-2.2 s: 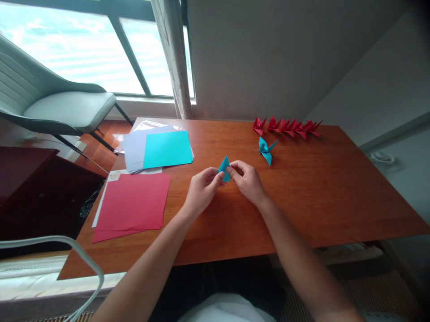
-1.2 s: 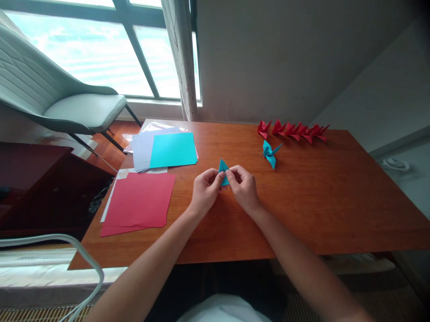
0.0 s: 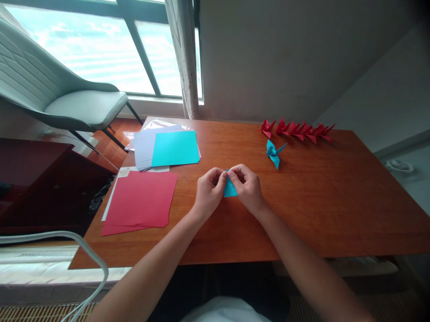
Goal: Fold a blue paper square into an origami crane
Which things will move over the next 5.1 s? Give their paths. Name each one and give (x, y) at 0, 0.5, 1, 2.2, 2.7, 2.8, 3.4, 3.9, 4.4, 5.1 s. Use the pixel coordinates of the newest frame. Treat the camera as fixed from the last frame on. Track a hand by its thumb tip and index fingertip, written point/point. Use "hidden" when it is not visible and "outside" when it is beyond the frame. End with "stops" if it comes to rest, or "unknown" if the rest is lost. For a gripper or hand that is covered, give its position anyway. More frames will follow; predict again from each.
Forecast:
blue paper origami crane: (229, 185) (228, 171) (227, 169) (226, 165) (225, 168) (225, 170) (226, 167) (227, 167) (228, 168) (230, 170)
left hand: (231, 173)/(227, 182) (234, 174)/(229, 180) (231, 174)/(228, 178) (229, 175)/(229, 173) stops
right hand: (228, 172)/(229, 177) (231, 168)/(232, 174) (228, 172)/(230, 177) (231, 170)/(231, 169) (229, 171)/(228, 169) (230, 171)/(230, 172) (228, 171)/(230, 172) (225, 173)/(228, 168) (227, 172)/(228, 168) (233, 171)/(227, 164)

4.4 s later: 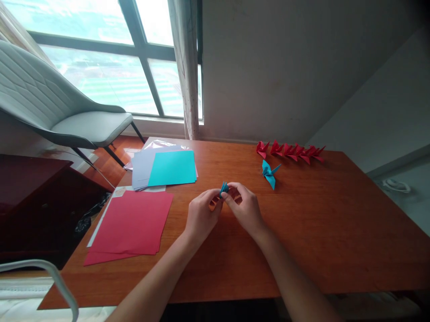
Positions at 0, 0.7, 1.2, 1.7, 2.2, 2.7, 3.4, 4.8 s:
blue paper origami crane: (224, 189) (227, 191) (222, 193) (221, 192) (221, 193) (224, 193) (226, 195) (230, 202)
left hand: (222, 199)/(225, 196) (222, 199)/(227, 195) (223, 193)/(224, 195) (221, 198)/(221, 193) (225, 200)/(223, 192) (222, 196)/(222, 198) (224, 194)/(223, 201) (223, 200)/(219, 210)
right hand: (223, 193)/(225, 189) (230, 192)/(224, 184) (229, 195)/(222, 192) (227, 197)/(220, 194) (226, 197)/(222, 195) (232, 190)/(232, 191) (230, 193)/(227, 200) (239, 194)/(246, 208)

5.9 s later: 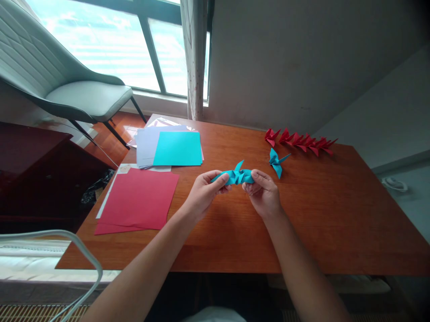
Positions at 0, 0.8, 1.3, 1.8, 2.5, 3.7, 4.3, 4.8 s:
right hand: (251, 172)/(252, 184) (248, 174)/(250, 185) (250, 174)/(251, 185) (249, 173)/(254, 186) (250, 174)/(254, 188) (250, 173)/(250, 184) (247, 173)/(249, 186) (245, 172)/(244, 179)

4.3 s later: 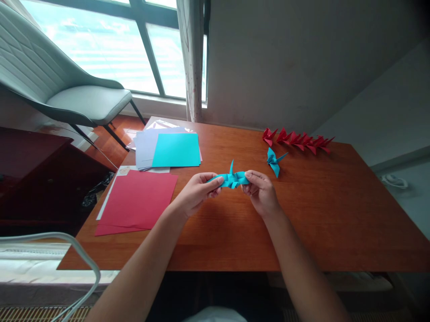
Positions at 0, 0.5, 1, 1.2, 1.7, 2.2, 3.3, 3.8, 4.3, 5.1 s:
blue paper origami crane: (232, 180) (229, 174) (231, 177) (230, 176) (235, 176) (236, 174) (237, 159) (237, 173) (235, 172) (235, 176)
left hand: (227, 180)/(222, 188) (223, 174)/(221, 179) (225, 176)/(222, 184) (224, 174)/(220, 181) (229, 178)/(226, 184) (228, 177)/(227, 183) (221, 154)/(219, 162) (221, 162)/(218, 167) (218, 164)/(218, 167) (223, 166)/(220, 166)
right hand: (245, 173)/(247, 185) (242, 172)/(241, 178) (244, 173)/(246, 183) (243, 172)/(243, 182) (243, 171)/(243, 172) (249, 166)/(246, 172) (253, 155)/(255, 163) (247, 162)/(251, 168) (250, 159)/(249, 164) (243, 162)/(246, 169)

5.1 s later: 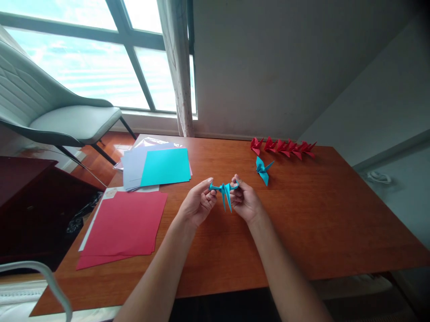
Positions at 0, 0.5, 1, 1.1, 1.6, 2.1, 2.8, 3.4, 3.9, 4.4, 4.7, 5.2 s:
blue paper origami crane: (226, 190) (225, 191) (224, 189) (223, 191) (223, 192) (224, 180) (228, 192) (225, 209) (225, 199) (227, 184) stops
left hand: (213, 181)/(210, 181) (213, 181)/(209, 179) (212, 180)/(208, 179) (212, 180)/(207, 179) (213, 181)/(208, 180) (205, 174)/(207, 177) (214, 179)/(212, 184) (224, 192)/(216, 200) (219, 182)/(216, 189) (221, 182)/(217, 185) (221, 182)/(217, 186) (222, 185)/(216, 193)
right hand: (232, 174)/(236, 181) (230, 177)/(232, 182) (236, 176)/(235, 179) (234, 177)/(234, 180) (232, 179)/(233, 182) (240, 173)/(237, 173) (235, 178)/(236, 183) (230, 192)/(235, 201) (234, 185)/(234, 189) (238, 177)/(240, 179) (234, 179)/(234, 183) (236, 178)/(237, 182)

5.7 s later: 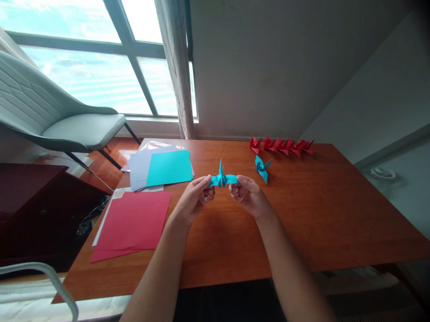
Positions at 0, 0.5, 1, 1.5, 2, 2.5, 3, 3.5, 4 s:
blue paper origami crane: (222, 180) (220, 173) (222, 178) (227, 173) (224, 173) (226, 182) (227, 191) (228, 196) (226, 202)
left hand: (213, 177)/(212, 186) (206, 172)/(208, 181) (205, 177)/(208, 188) (216, 178)/(214, 183) (208, 174)/(206, 178) (209, 172)/(210, 178) (213, 178)/(214, 182) (222, 187)/(218, 195) (226, 194)/(220, 201)
right hand: (237, 177)/(235, 185) (237, 174)/(236, 181) (242, 178)/(239, 186) (242, 172)/(244, 174) (238, 172)/(238, 174) (238, 172)/(240, 178) (237, 175)/(239, 181) (234, 187)/(239, 194) (226, 195)/(231, 200)

